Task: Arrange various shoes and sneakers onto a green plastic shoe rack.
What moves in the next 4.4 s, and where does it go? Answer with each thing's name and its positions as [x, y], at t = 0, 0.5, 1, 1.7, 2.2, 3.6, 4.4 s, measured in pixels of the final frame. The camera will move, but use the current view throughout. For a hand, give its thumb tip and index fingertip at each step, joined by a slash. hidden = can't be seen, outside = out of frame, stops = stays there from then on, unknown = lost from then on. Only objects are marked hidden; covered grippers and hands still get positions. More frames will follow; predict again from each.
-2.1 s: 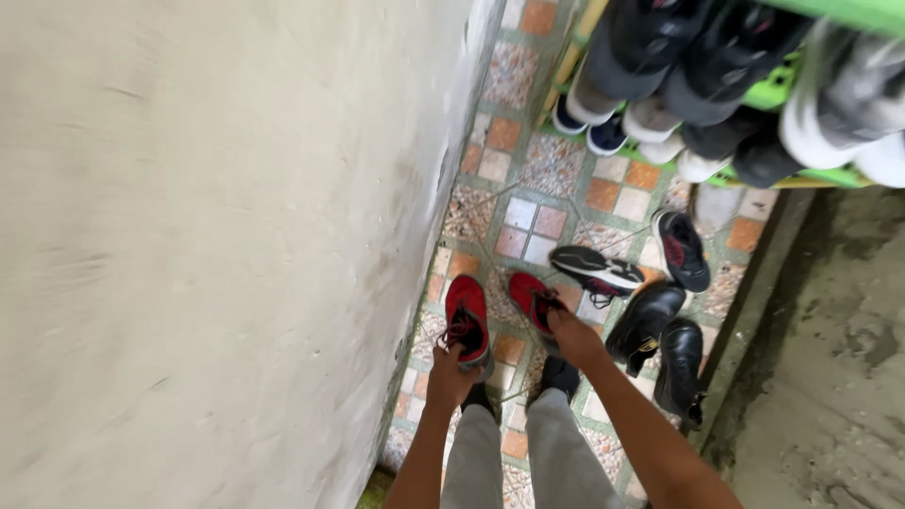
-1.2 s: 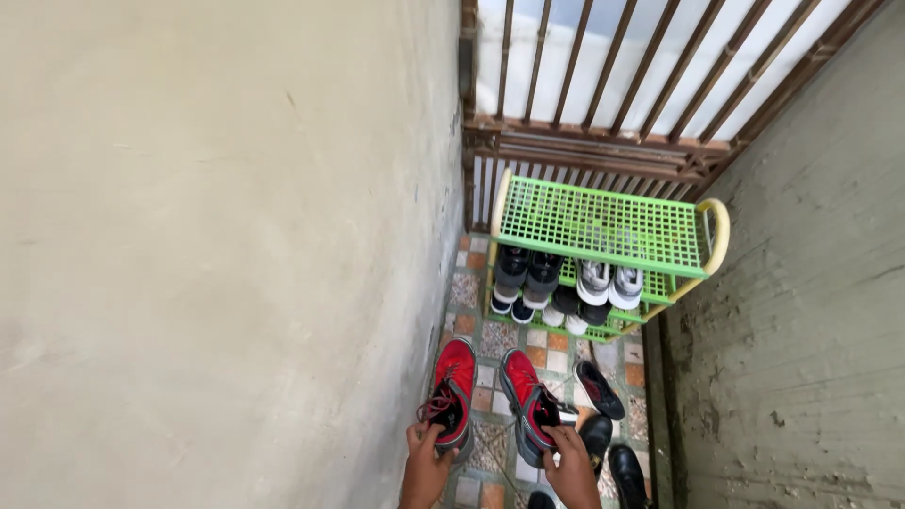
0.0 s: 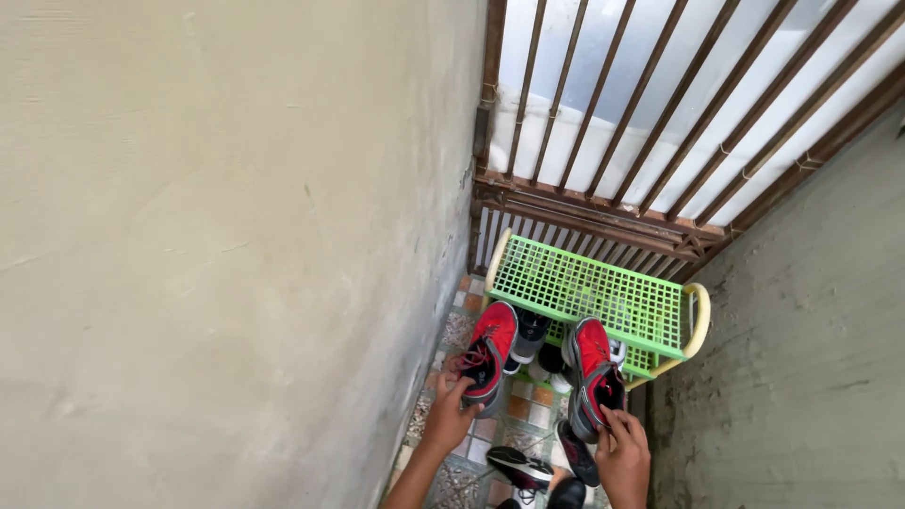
red sneaker with grey heel: [488, 352] [522, 296] [525, 263] stops
red sneaker with grey heel: [593, 376] [612, 343] [608, 305] [566, 271] stops
left hand: [480, 407]/[471, 381] [521, 338]/[515, 316] [520, 294]/[523, 274] [517, 256]/[518, 235] [527, 280]/[520, 276] [529, 255]/[526, 253] [524, 292]/[527, 281]
right hand: [601, 427]/[605, 406] [633, 378]/[634, 358] [618, 319]/[620, 302] [557, 284]/[559, 271] [558, 284]/[562, 270] [557, 277]/[564, 276] [554, 286]/[558, 277]

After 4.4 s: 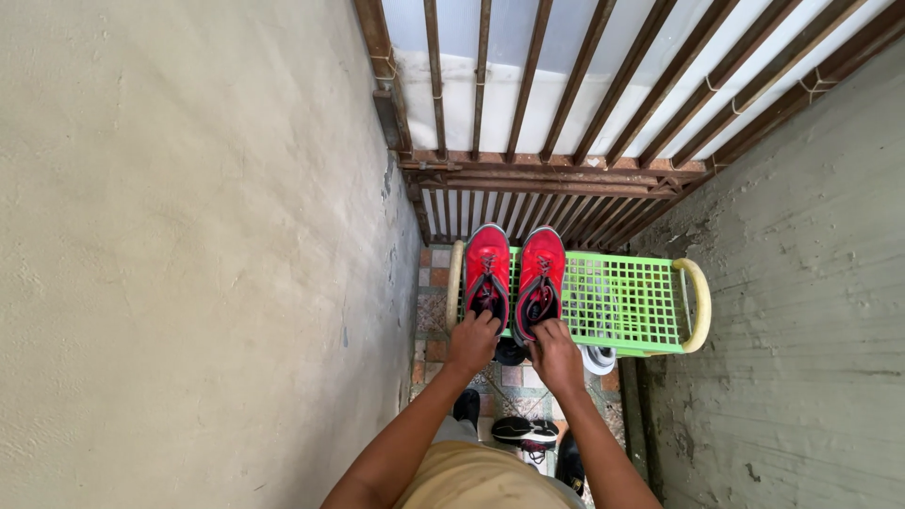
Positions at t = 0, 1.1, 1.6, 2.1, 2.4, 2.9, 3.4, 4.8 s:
black sneaker with white sole: [525, 433] [525, 433] [525, 433] [525, 433] [525, 433] [525, 433] [525, 433] [521, 459]
left hand: [495, 341]/[497, 328] [475, 397]/[466, 369] outside/[472, 495] outside outside outside outside outside/[484, 500]
right hand: [530, 343]/[533, 329] [560, 405]/[568, 372] outside/[643, 489] outside outside outside outside [534, 476]/[547, 466]

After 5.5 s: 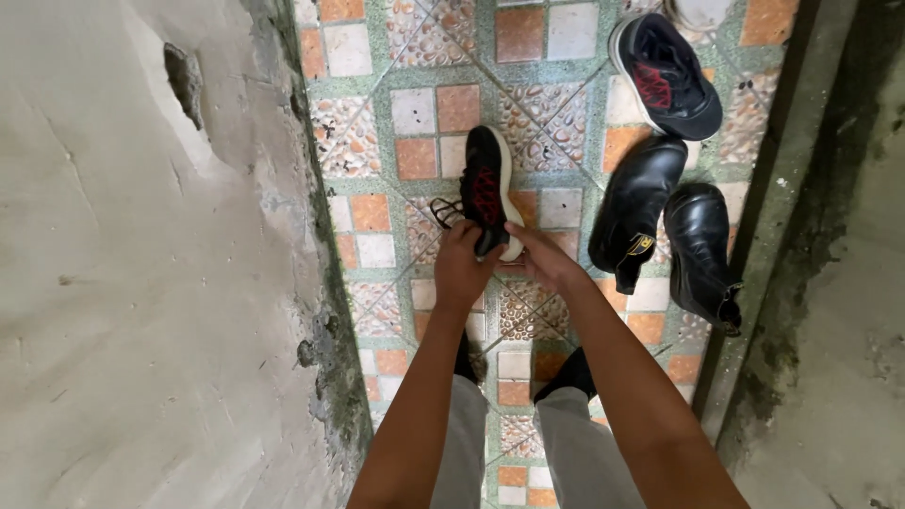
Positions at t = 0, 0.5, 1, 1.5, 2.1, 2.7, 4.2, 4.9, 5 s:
black sneaker with white sole: [489, 191] [487, 191] [486, 192] [478, 238] outside hidden hidden hidden hidden
black sneaker with white sole: [666, 76] [649, 85] [628, 113] [592, 199] [697, 453] hidden hidden hidden hidden
left hand: [504, 252]/[484, 235] [496, 244]/[486, 233] [497, 250]/[484, 240] [491, 278]/[476, 267] outside/[439, 508] unknown
right hand: [512, 223]/[501, 224] [605, 133]/[634, 95] [604, 145]/[613, 128] [594, 244]/[586, 230] outside/[691, 488] unknown

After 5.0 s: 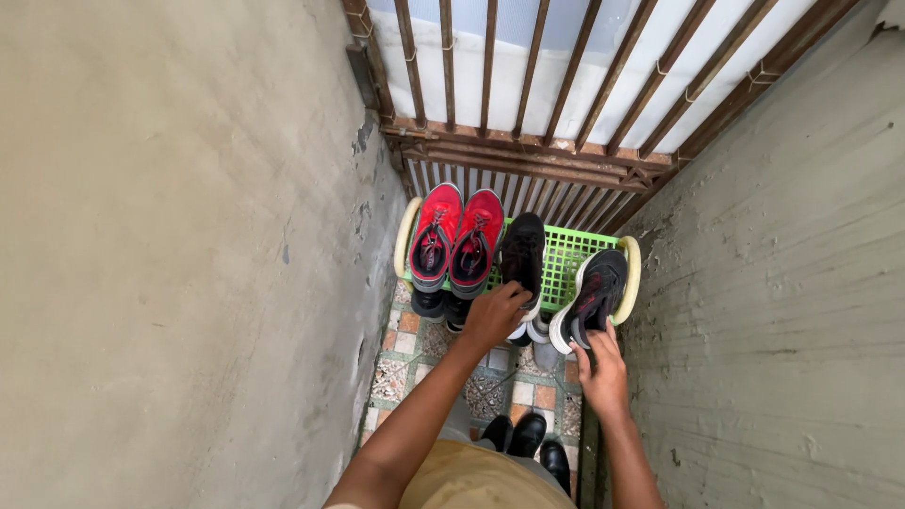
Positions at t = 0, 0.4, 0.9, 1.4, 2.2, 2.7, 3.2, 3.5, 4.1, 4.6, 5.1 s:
black sneaker with white sole: [591, 298] [587, 293] [563, 255] [555, 253] [559, 244] [559, 244] [559, 244] [559, 252] [562, 261] stops
left hand: [524, 314]/[529, 295] [505, 303]/[513, 295] [520, 295]/[519, 282] [504, 257]/[503, 249] [504, 279]/[506, 275] [497, 273]/[499, 267] [506, 275]/[509, 274] [514, 305]/[508, 290] [517, 302]/[520, 296] [499, 226]/[490, 212] [431, 213]/[415, 188]
right hand: [576, 346]/[581, 333] [571, 336]/[576, 324] [557, 304]/[556, 288] [545, 305]/[549, 285] [535, 287]/[540, 275] [512, 280]/[512, 278] [521, 286]/[516, 280] [543, 287]/[548, 276] [555, 301]/[554, 286] [552, 279]/[565, 270] [621, 251]/[647, 241]

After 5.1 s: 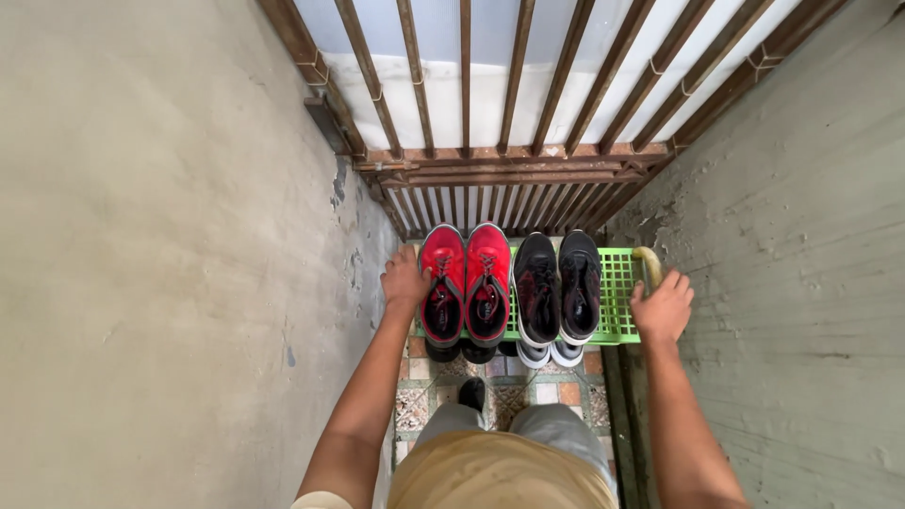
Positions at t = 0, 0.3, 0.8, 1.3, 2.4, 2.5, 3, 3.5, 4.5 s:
green plastic shoe rack: [529, 294] [529, 296] [517, 288] [527, 277] [513, 194] [513, 195] [516, 186] [509, 191] [504, 185]
left hand: [429, 271]/[406, 247] [425, 266]/[404, 243] [422, 261]/[397, 242] [423, 246]/[408, 236] [412, 154]/[404, 155] [411, 153]/[406, 154] [496, 196]/[484, 153] [520, 221]/[514, 189] [514, 220]/[507, 190]
right hand: [639, 286]/[666, 272] [637, 284]/[657, 279] [621, 265]/[615, 269] [632, 252]/[628, 257] [604, 160]/[599, 161] [604, 159]/[599, 161] [604, 156]/[597, 154] [603, 153]/[610, 155] [565, 222]/[569, 182]

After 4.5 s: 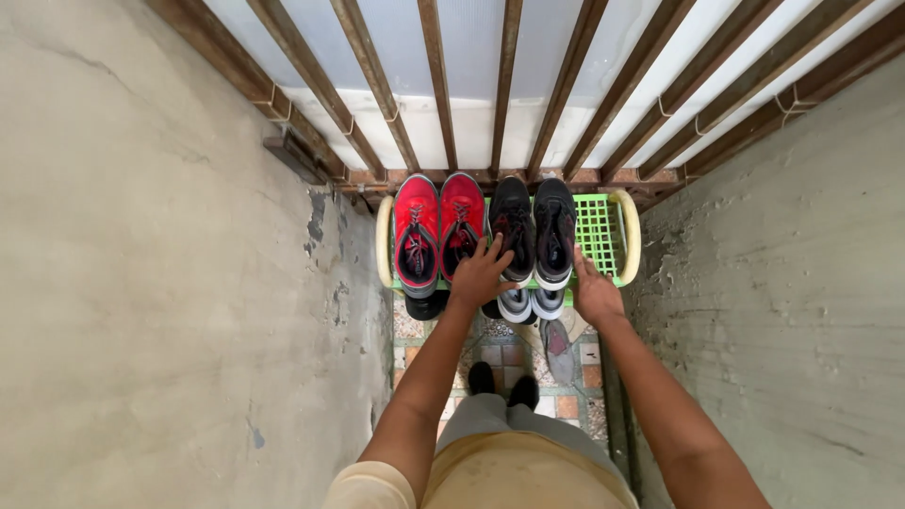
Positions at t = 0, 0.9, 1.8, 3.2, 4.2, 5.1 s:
green plastic shoe rack: [506, 243] [505, 245] [507, 261] [512, 297] [522, 303] [522, 303]
left hand: [517, 287]/[510, 254] [512, 291]/[508, 255] [518, 312]/[511, 276] [516, 388]/[516, 351] [482, 481]/[470, 445] outside
right hand: [574, 287]/[580, 242] [566, 290]/[574, 246] [566, 308]/[579, 265] [590, 385]/[597, 338] [600, 466]/[614, 421] outside

